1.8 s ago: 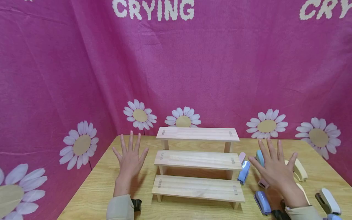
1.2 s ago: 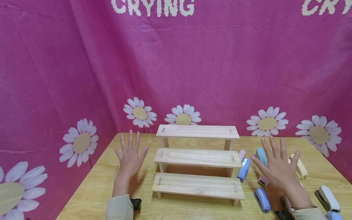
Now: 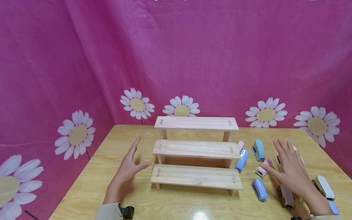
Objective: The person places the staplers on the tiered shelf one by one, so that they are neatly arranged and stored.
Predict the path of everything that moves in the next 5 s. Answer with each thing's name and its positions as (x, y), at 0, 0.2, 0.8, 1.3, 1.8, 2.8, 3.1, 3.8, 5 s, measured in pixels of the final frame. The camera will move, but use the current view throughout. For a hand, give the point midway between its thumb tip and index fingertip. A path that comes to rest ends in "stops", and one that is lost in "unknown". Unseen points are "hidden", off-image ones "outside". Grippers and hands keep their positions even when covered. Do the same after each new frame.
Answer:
cream stapler: (294, 181) (294, 181) (294, 181) (294, 181) (294, 181) (297, 184) (298, 182) (298, 169) (264, 141)
left hand: (149, 147) (152, 152) (159, 164) (160, 168) stops
right hand: (267, 150) (267, 153) (279, 162) (288, 171) (292, 177) (293, 180) (297, 179) (296, 167) (266, 140)

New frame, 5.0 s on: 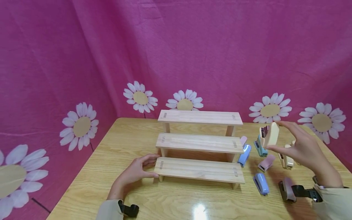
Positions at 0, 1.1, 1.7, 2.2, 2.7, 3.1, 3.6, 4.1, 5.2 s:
cream stapler: (269, 136) (224, 115) (201, 112) (187, 110) (178, 109) (176, 109) stops
right hand: (270, 135) (226, 115) (202, 112) (187, 110) (179, 110) (176, 109) (175, 109) (173, 109) (209, 107)

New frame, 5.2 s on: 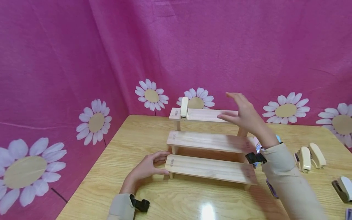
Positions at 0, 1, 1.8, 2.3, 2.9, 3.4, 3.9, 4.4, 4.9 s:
blue stapler: (259, 147) (259, 147) (259, 147) (259, 147) (259, 154) (262, 155) (269, 147) (274, 135) (275, 123)
right hand: (222, 106) (260, 129) (257, 146) (255, 150) (255, 152) (259, 152) (266, 145) (271, 135) (273, 123)

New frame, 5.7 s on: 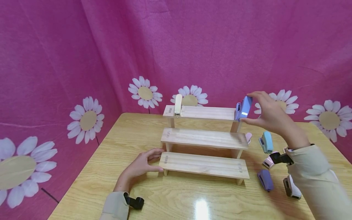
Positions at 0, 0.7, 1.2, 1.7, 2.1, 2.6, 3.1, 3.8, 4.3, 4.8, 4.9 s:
blue stapler: (244, 109) (219, 107) (207, 106) (200, 106) (198, 106) stops
right hand: (245, 109) (221, 106) (208, 105) (201, 106) (199, 105) (197, 105) (197, 104) (223, 104) (254, 115) (280, 130) (283, 134)

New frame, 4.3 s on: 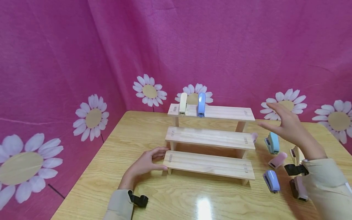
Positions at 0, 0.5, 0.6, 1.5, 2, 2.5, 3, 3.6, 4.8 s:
cream stapler: (296, 155) (296, 155) (296, 155) (301, 154) (300, 155) (300, 156) (298, 148) (288, 131) (254, 109)
right hand: (260, 115) (288, 131) (291, 134) (298, 151) (296, 153) (296, 154) (296, 146) (287, 131) (256, 109)

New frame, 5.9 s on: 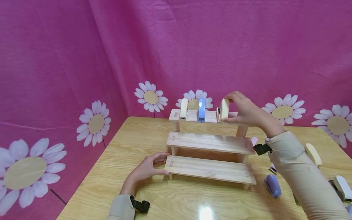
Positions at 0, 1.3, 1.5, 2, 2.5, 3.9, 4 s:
right hand: (224, 110) (220, 109) (223, 108) (250, 111) (273, 125) (270, 143) (270, 144)

